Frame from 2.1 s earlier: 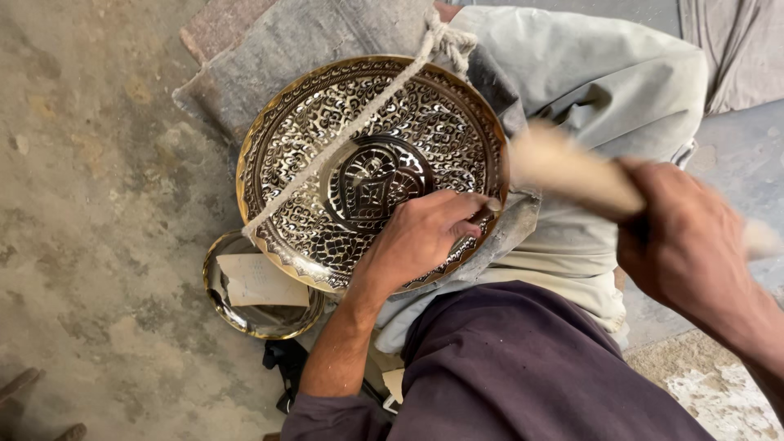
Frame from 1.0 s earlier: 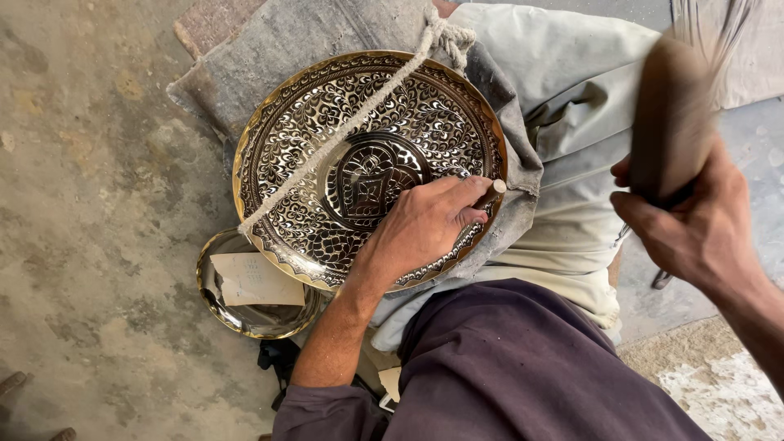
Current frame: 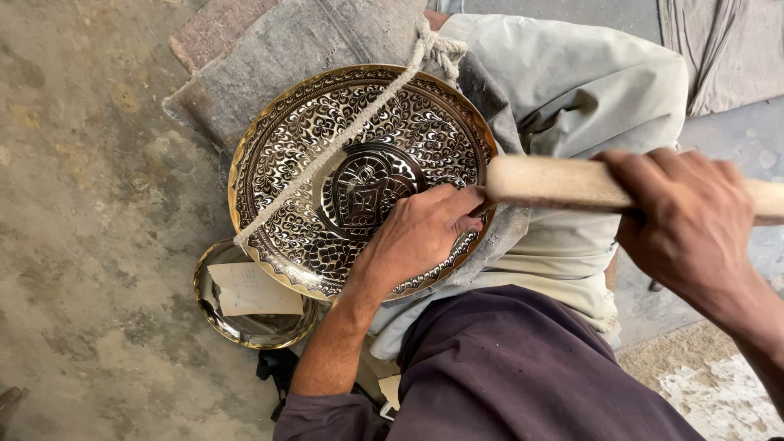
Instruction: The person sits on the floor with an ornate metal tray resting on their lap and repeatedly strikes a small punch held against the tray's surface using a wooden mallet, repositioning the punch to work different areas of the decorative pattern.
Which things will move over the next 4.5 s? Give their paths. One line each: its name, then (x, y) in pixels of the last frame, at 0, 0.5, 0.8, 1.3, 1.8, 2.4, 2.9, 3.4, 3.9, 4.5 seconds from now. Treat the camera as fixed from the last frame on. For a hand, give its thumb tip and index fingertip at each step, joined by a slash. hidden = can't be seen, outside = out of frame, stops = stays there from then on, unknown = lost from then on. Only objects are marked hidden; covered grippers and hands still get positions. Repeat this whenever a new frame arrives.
wooden mallet stick: (643, 189) (622, 175) (627, 196) (626, 220) (608, 221) (585, 184) (603, 185) (578, 112) (501, 119) (534, 103)
small engraving punch: (481, 201) (490, 202) (490, 203) (477, 221) (484, 207) (332, 309) (384, 231) (395, 223) (398, 226) (404, 230)
left hand: (477, 219)/(483, 199) (469, 220)/(489, 190) (468, 220)/(487, 192) (457, 222)/(488, 207) (456, 212)/(479, 207) (348, 305)/(330, 298) (407, 232)/(391, 222) (422, 224)/(408, 229) stops
right hand: (639, 196)/(619, 164) (632, 207)/(631, 155) (625, 212)/(615, 171) (629, 226)/(607, 190) (606, 234)/(595, 195) (571, 210)/(584, 180) (582, 218)/(596, 174) (517, 138)/(481, 97) (488, 140)/(438, 118) (475, 142)/(453, 123)

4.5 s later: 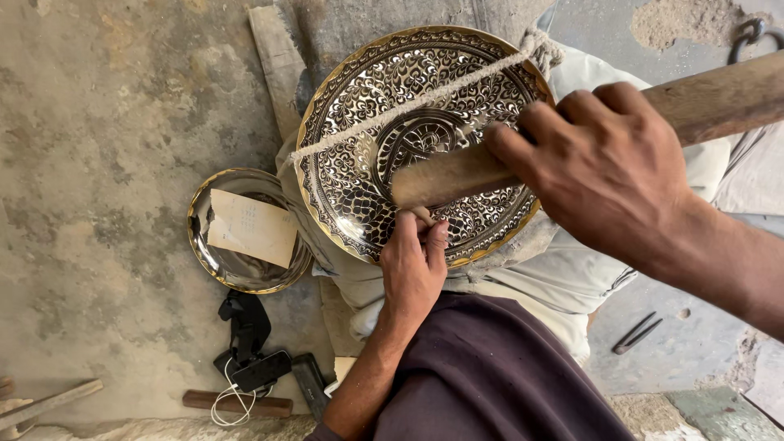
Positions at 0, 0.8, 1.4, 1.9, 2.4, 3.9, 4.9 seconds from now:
wooden mallet stick: (594, 137) (596, 153) (591, 157) (608, 178) (647, 203) (634, 246) (650, 253)
small engraving punch: (423, 216) (425, 217) (424, 219) (436, 207) (488, 205) (486, 219) (501, 230)
left hand: (445, 220)/(428, 221) (446, 222)/(429, 224) (444, 221)/(430, 221) (452, 219)/(443, 203) (479, 224)/(484, 209) (481, 231)/(487, 212) (473, 230)/(500, 225)
right hand: (526, 155)/(511, 130) (538, 178)/(541, 152) (526, 171)/(524, 140) (610, 213)/(628, 144) (604, 238)/(630, 197) (627, 252)/(619, 219) (599, 283)/(636, 258)

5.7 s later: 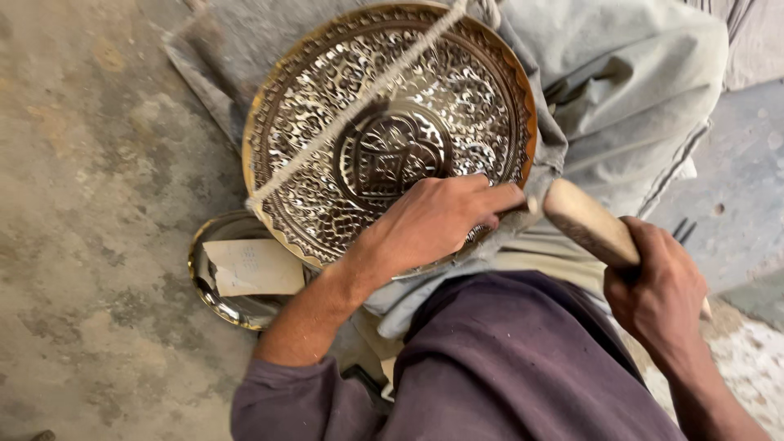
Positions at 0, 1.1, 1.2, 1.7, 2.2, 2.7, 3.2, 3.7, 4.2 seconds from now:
wooden mallet stick: (622, 245) (613, 174) (609, 177) (620, 177) (652, 165) (623, 181) (551, 109) (563, 106) (614, 77)
small engraving punch: (522, 206) (486, 190) (488, 189) (490, 193) (491, 195) (407, 212) (401, 217) (406, 222) (418, 196)
left hand: (493, 217)/(515, 198) (474, 210)/(480, 186) (475, 210)/(479, 188) (475, 214)/(483, 187) (472, 215)/(484, 189) (428, 217)/(421, 213) (423, 211)/(410, 216) (426, 212)/(411, 212) (439, 197)/(417, 180)
right hand: (620, 263)/(627, 227) (604, 198)/(616, 153) (607, 203)/(606, 165) (604, 201)/(619, 152) (601, 209)/(627, 164) (630, 207)/(630, 149) (550, 103)/(513, 64) (481, 150)/(484, 121) (573, 92)/(530, 45)

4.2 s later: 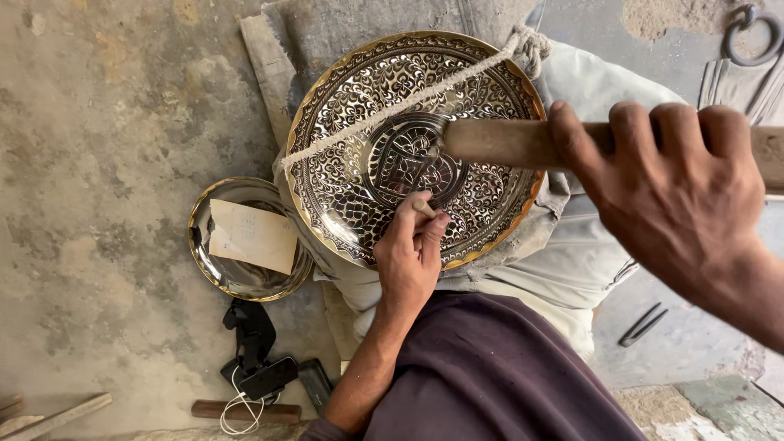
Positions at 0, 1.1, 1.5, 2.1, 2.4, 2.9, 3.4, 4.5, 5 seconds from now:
wooden mallet stick: (625, 149) (601, 149) (589, 165) (548, 158) (599, 170) (556, 176) (590, 178) (630, 134) (585, 145)
left hand: (444, 216)/(429, 194) (446, 212)/(434, 211) (445, 217)/(432, 208) (447, 216)/(432, 210) (449, 215)/(435, 215) (446, 217)/(434, 209) (450, 212)/(436, 208) (454, 210)/(439, 197) (453, 209)/(438, 199)
right hand: (587, 153)/(561, 103) (556, 161)/(528, 132) (571, 164)/(536, 131) (566, 178)/(549, 124) (572, 178)/(561, 142) (576, 194)/(563, 145) (595, 196)/(573, 141) (621, 142)/(598, 105) (596, 160)/(559, 105)

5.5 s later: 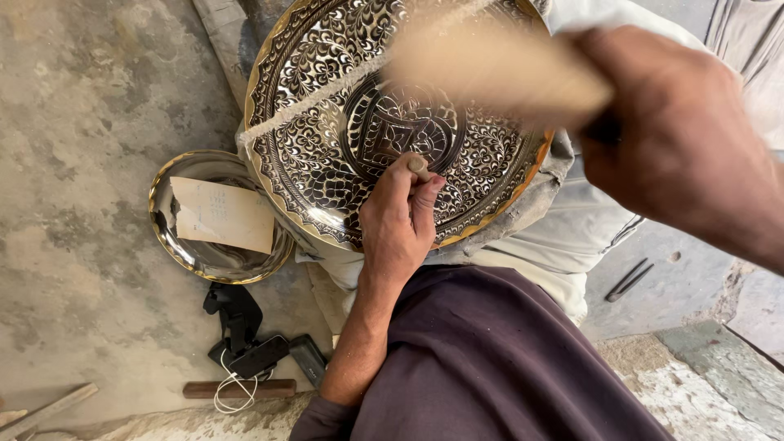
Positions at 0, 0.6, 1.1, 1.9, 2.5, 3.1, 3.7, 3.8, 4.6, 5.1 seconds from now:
wooden mallet stick: (570, 86) (602, 79) (609, 116) (642, 179) (639, 180) (597, 149) (570, 121) (562, 112) (571, 157) (552, 152)
small engraving punch: (421, 169) (425, 170) (425, 174) (263, 253) (286, 232) (397, 128) (428, 136) (426, 138) stops
left hand: (439, 176)/(425, 160) (436, 177)/(425, 157) (438, 175)/(426, 164) (272, 248)/(254, 243) (302, 231)/(276, 216) (415, 150)/(407, 120) (425, 166)/(425, 131) (425, 167)/(426, 132) (420, 171)/(423, 138) (421, 171)/(425, 140)
right hand: (577, 126)/(558, 54) (561, 120)/(591, 28) (603, 123)/(575, 93) (601, 186)/(606, 188) (602, 180)/(601, 180) (562, 189)/(589, 169) (559, 153)/(583, 104) (544, 158)/(564, 113) (556, 168)/(562, 122) (560, 184)/(576, 127)

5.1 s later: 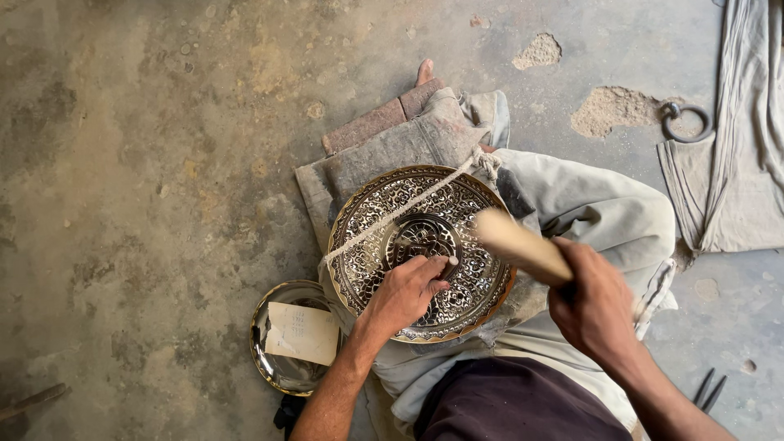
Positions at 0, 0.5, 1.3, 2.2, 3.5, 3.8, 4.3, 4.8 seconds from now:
wooden mallet stick: (545, 260) (554, 265) (576, 278) (563, 263) (561, 269) (567, 271) (562, 273) (549, 269)
right hand: (560, 284)/(556, 240) (562, 287)/(562, 245) (577, 288)/(565, 248) (555, 279)/(543, 242) (566, 295)/(567, 256) (574, 291)/(569, 251) (556, 281)/(546, 248) (552, 290)/(549, 253)

